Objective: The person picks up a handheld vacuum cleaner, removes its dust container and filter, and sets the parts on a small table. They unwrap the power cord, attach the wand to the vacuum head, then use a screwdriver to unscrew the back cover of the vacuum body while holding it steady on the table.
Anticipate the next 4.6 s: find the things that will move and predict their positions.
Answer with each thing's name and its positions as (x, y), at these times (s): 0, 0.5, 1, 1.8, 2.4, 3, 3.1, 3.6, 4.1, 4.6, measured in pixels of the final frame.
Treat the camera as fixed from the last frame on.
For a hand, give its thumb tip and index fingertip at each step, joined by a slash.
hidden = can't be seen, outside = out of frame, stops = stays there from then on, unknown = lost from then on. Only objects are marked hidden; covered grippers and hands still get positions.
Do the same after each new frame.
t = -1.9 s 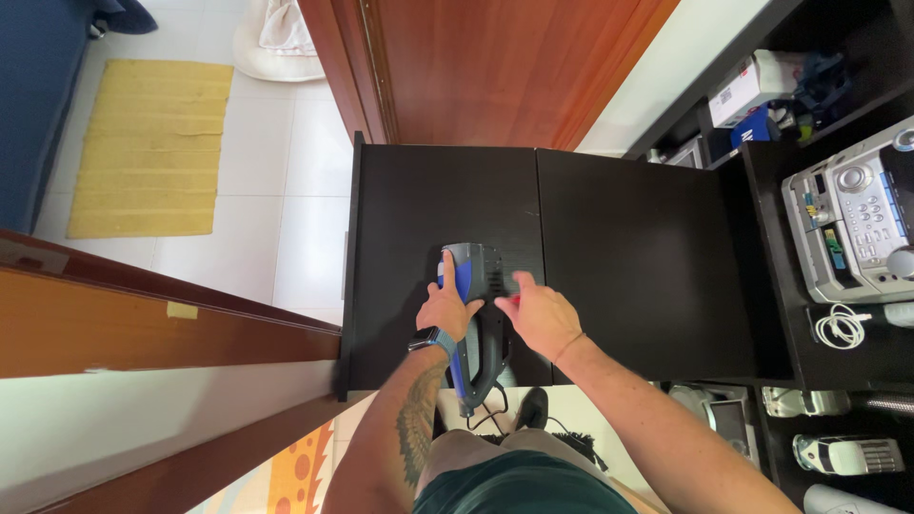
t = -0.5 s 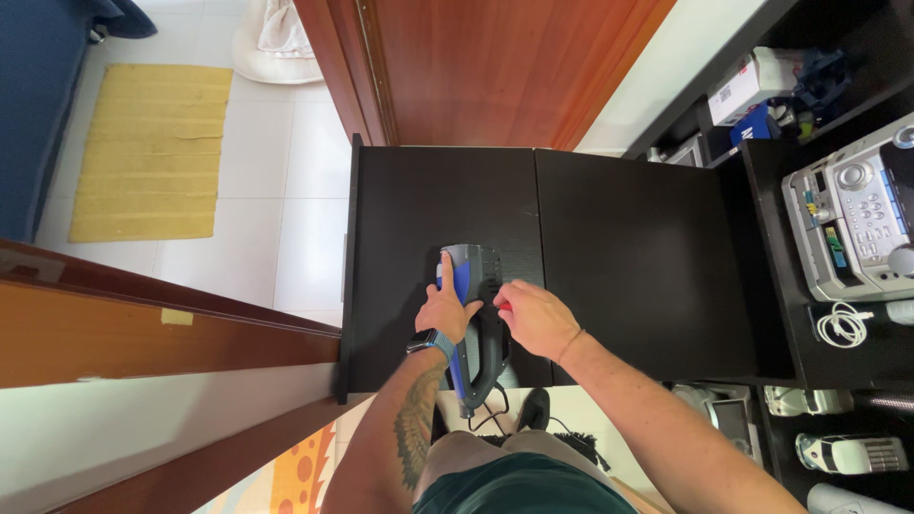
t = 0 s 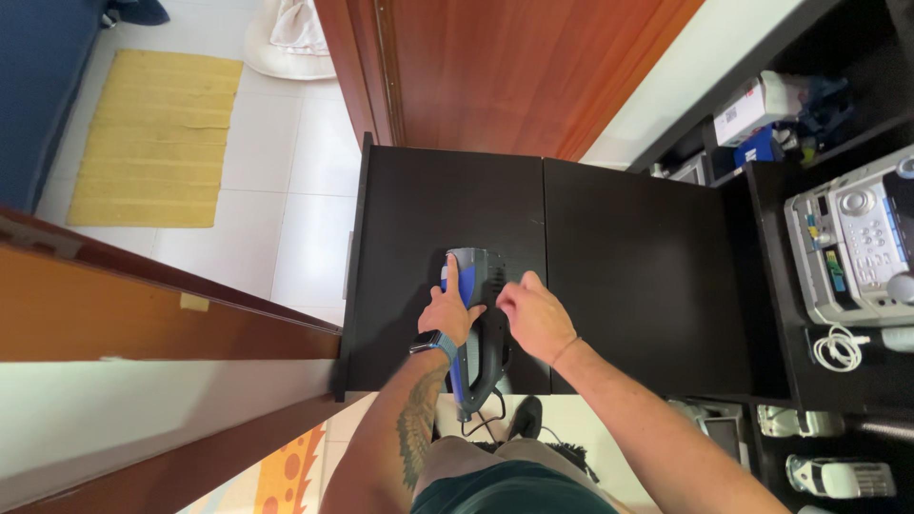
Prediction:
blue and gray handheld vacuum body: (477, 323) (479, 319) (480, 317) (479, 319) (471, 322) (468, 314) (468, 314) (462, 311) (462, 311) (470, 311)
left hand: (488, 310)/(448, 247) (489, 307)/(448, 244) (489, 304)/(448, 243) (490, 306)/(449, 243) (479, 319)/(433, 264) (473, 339)/(438, 317) (472, 345)/(437, 324) (464, 374)/(434, 348) (488, 359)/(483, 328) (490, 377)/(486, 325)
right hand: (496, 298)/(501, 296) (502, 301)/(509, 287) (506, 296)/(516, 285) (505, 296)/(522, 298) (496, 304)/(501, 298) (487, 308)/(501, 285) (485, 301)/(507, 285) (484, 297)/(497, 285) (491, 304)/(502, 298) (491, 303)/(493, 297)

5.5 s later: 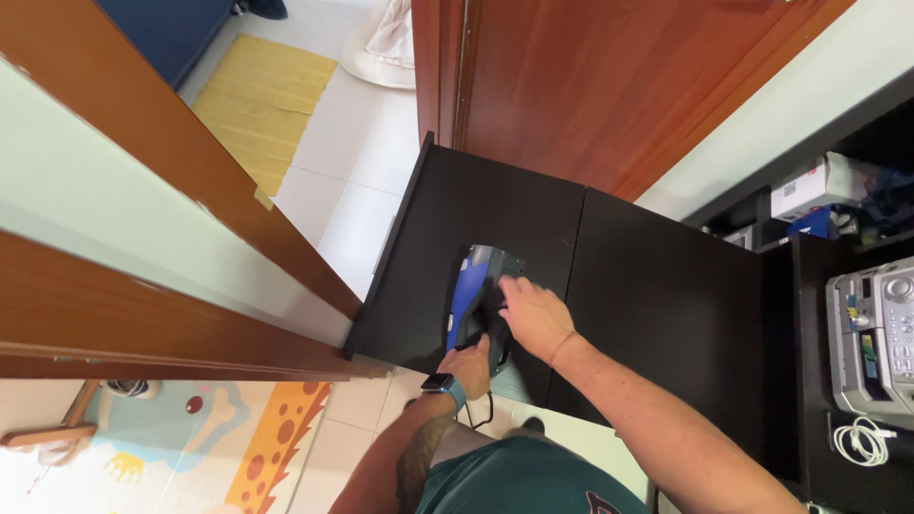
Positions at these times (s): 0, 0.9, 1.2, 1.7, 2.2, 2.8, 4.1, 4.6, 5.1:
blue and gray handheld vacuum body: (478, 307) (480, 311) (477, 319) (481, 313) (481, 320) (483, 320) (539, 265) (524, 243) (520, 253)
red-handled screwdriver: hidden (572, 333) (557, 339) (563, 340) (542, 332) (535, 334) (610, 291) (647, 286) (628, 313)
left hand: (486, 370)/(487, 323) (492, 352)/(485, 339) (510, 362)/(482, 330) (526, 337)/(501, 327) (518, 353)/(502, 343) (521, 357)/(505, 347) (589, 320)/(559, 297) (571, 299)/(536, 267) (569, 304)/(536, 272)
right hand: (492, 303)/(497, 288) (565, 320)/(562, 318) (551, 329)/(556, 324) (560, 336)/(563, 329) (535, 326)/(542, 322) (520, 330)/(532, 322) (639, 217)/(623, 268) (626, 287)/(641, 278) (612, 302)/(629, 308)

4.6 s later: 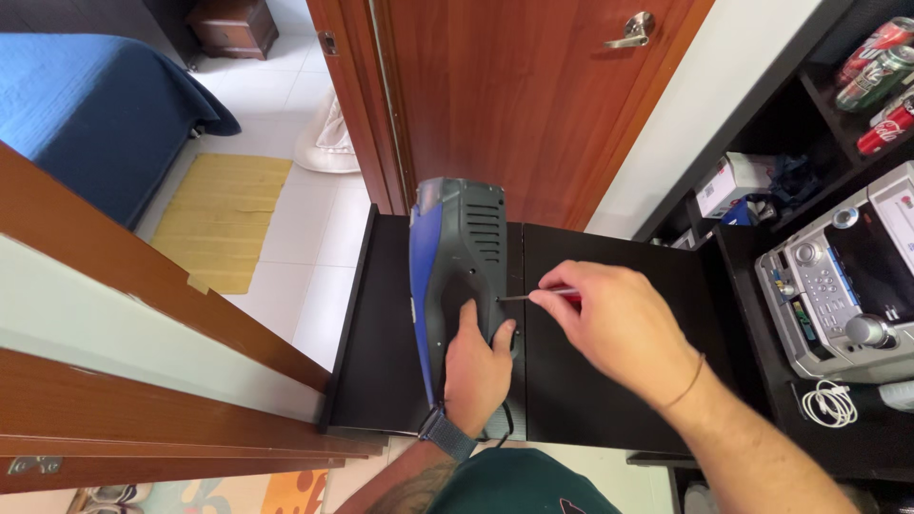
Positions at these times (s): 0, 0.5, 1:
blue and gray handheld vacuum body: (460, 283) (457, 292) (462, 302)
red-handled screwdriver: (550, 293) (545, 321) (507, 320)
right hand: (532, 297)/(545, 287) (528, 313)/(546, 317) (517, 324)/(540, 331)

